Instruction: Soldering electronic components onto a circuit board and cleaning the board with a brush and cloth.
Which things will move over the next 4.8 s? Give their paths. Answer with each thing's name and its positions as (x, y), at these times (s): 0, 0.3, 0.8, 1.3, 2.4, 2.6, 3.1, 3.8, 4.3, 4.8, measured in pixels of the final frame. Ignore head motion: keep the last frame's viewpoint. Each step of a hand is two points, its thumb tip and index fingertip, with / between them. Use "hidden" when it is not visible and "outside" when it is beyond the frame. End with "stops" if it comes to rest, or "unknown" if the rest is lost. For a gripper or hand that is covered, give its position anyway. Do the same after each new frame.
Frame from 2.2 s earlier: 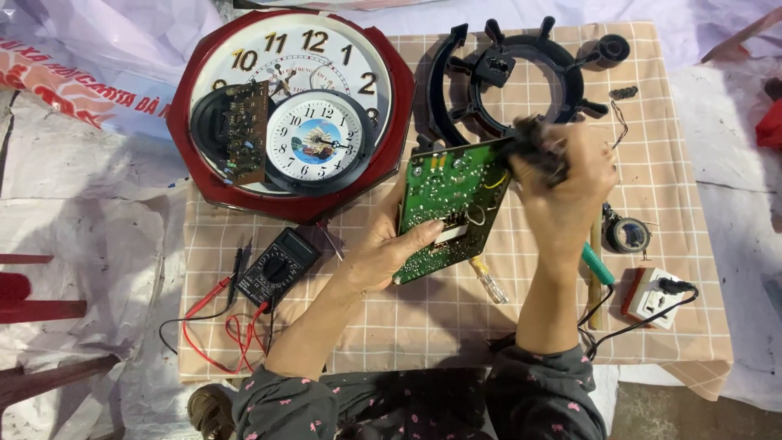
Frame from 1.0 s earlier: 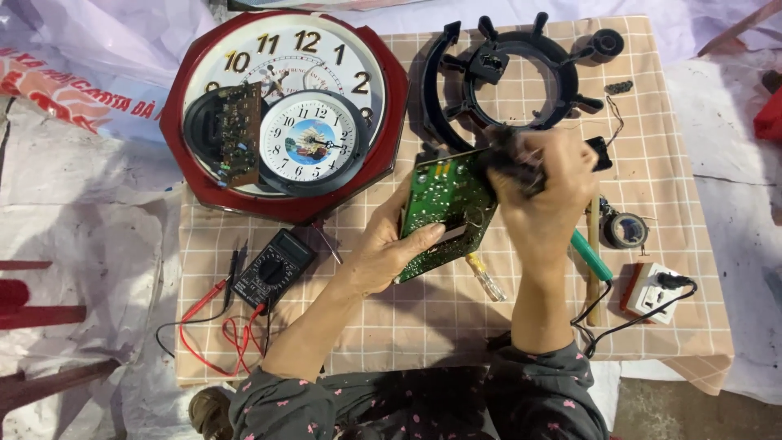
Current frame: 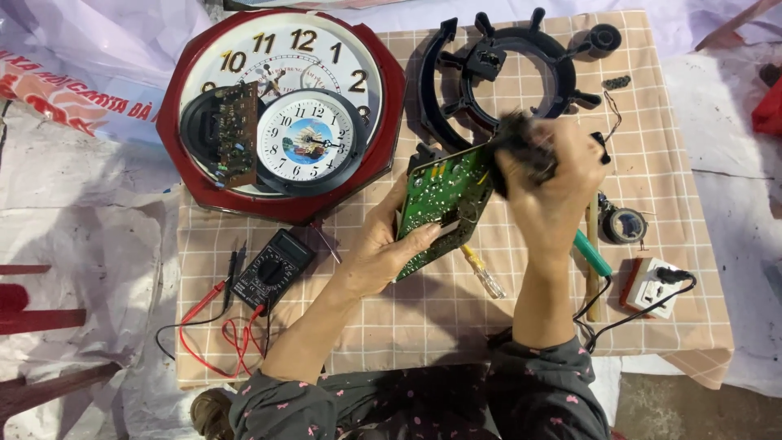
dark cleaning cloth: (523, 149) (525, 145) (508, 161) (509, 162) (517, 155) (530, 145) (520, 152) (504, 166) (500, 177) (579, 162)
left hand: (453, 233)/(445, 168) (451, 231)/(447, 170) (453, 234)/(445, 168) (449, 235)/(445, 174) (449, 238)/(443, 177) (443, 237)/(438, 178) (446, 235)/(439, 170) (450, 236)/(443, 173) (451, 239)/(447, 173) (414, 228)/(413, 179)
right hand: (496, 152)/(521, 135) (499, 148)/(526, 133) (485, 168)/(512, 150) (486, 167)/(513, 152) (488, 163)/(514, 147) (503, 147)/(531, 136) (495, 153)/(519, 141) (485, 170)/(508, 154) (489, 177)/(509, 163) (559, 153)/(582, 148)

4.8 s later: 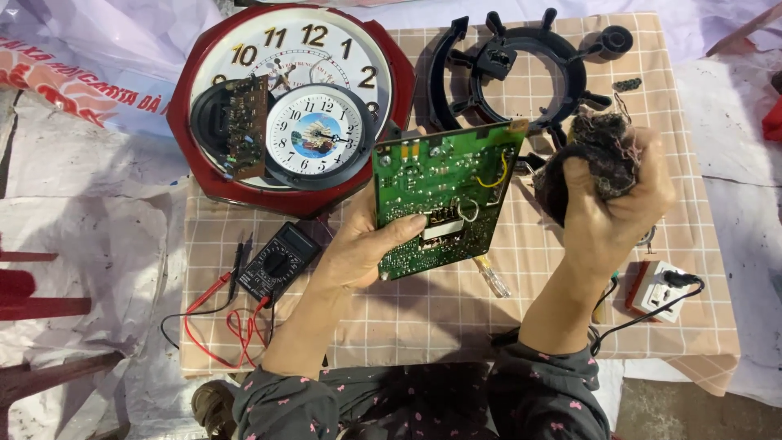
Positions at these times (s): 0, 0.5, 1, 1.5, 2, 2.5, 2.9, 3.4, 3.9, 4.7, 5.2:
green circuit board: (446, 198) (431, 193) (424, 188) (428, 180) (436, 176) (434, 177) (435, 176) (373, 155) stops
dark cleaning cloth: (591, 159) (601, 151) (522, 199) (460, 210) (448, 219) (453, 209) (464, 190) (514, 201) (421, 226) (415, 221) (429, 203)
left hand: (423, 221)/(423, 173) (413, 219)/(411, 169) (408, 212)/(390, 147) (425, 222)/(417, 172) (433, 224)/(422, 160) (436, 219)/(417, 151) (429, 220)/(417, 159) (370, 189)/(345, 146) (386, 197)/(356, 151) stops
right hand: (572, 149)/(595, 145) (585, 138)/(615, 133) (503, 189)/(523, 169) (446, 175)/(455, 170) (481, 203)/(439, 192) (447, 175)/(453, 178) (463, 157)/(462, 166) (515, 180)/(515, 172) (413, 219)/(402, 219) (411, 214)/(411, 221) (431, 192)/(426, 195)

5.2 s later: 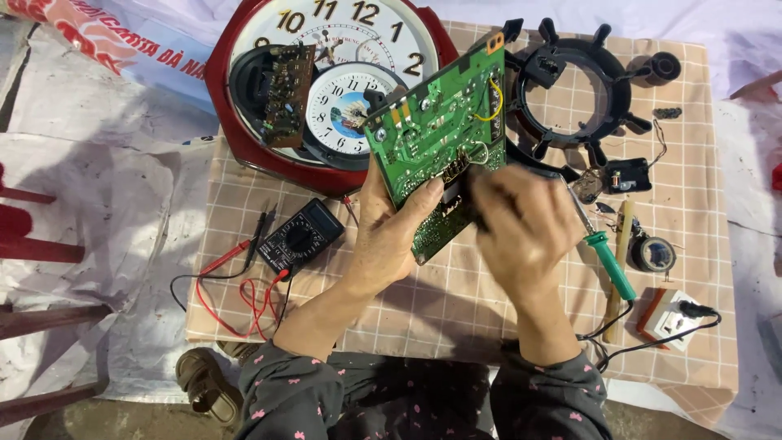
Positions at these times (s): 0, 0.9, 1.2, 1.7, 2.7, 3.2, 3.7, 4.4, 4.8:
green circuit board: (441, 144) (428, 140) (434, 143) (423, 136) (483, 176) (489, 186) (483, 184) (443, 155) (450, 156)
dark cleaning cloth: (481, 199) (555, 199) (517, 175) (528, 178) (563, 189) (573, 183) (578, 173) (493, 209) (460, 214)
left hand: (450, 186)/(427, 137) (437, 170)/(407, 121) (429, 176)/(404, 129) (409, 175)/(384, 125) (472, 200)/(464, 154) (478, 206)/(475, 157) (481, 206)/(473, 153) (446, 185)/(422, 133) (448, 184)/(427, 138)
right hand: (486, 188)/(478, 191) (549, 183)/(569, 179) (526, 163)/(537, 176) (529, 166)/(520, 162) (527, 186)/(549, 179) (531, 169)/(552, 172) (551, 146)/(567, 154) (499, 186)/(480, 187) (463, 227)/(449, 217)

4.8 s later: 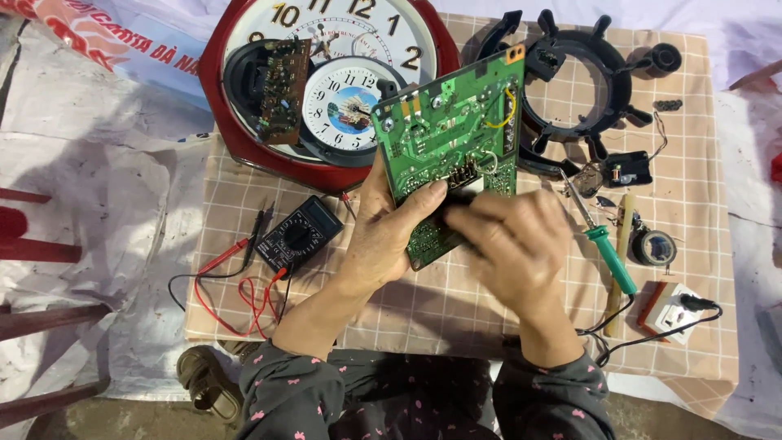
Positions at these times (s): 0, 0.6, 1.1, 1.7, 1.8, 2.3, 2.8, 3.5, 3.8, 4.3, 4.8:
green circuit board: (451, 154) (462, 155) (497, 177) (492, 176) (494, 174) (502, 190) (487, 176) stops
dark cleaning cloth: (462, 213) (594, 191) (572, 198) (576, 196) (596, 194) (606, 174) (583, 188) (592, 180) (597, 175) (573, 188) (566, 187)
left hand: (449, 183)/(427, 135) (443, 188)/(432, 150) (482, 207)/(475, 152) (478, 205)/(474, 154) (477, 202)/(465, 140) (481, 214)/(483, 162) (466, 202)/(461, 146) (471, 206)/(472, 150) (472, 204)/(471, 149) (470, 201)/(465, 144) (470, 205)/(464, 141)
right hand: (465, 226)/(450, 215) (582, 183)/(597, 173) (548, 185)/(555, 183) (564, 186)/(560, 179) (580, 175)/(589, 175) (591, 161)/(606, 159) (560, 171)/(569, 174) (578, 159)/(590, 163) (585, 150)/(601, 151) (552, 175)/(557, 177) (551, 170)/(556, 171)

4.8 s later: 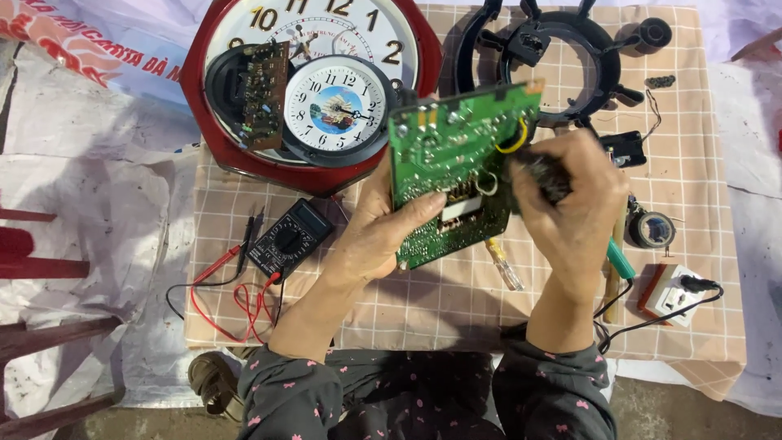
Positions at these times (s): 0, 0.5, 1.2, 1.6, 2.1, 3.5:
dark cleaning cloth: (541, 176) (565, 158) (543, 179) (535, 178) (538, 177) (551, 169)
right hand: (526, 159)/(531, 160) (546, 140)/(560, 138) (521, 162)/(531, 155) (506, 170)/(517, 162) (513, 167)/(527, 157) (532, 156)/(535, 149)

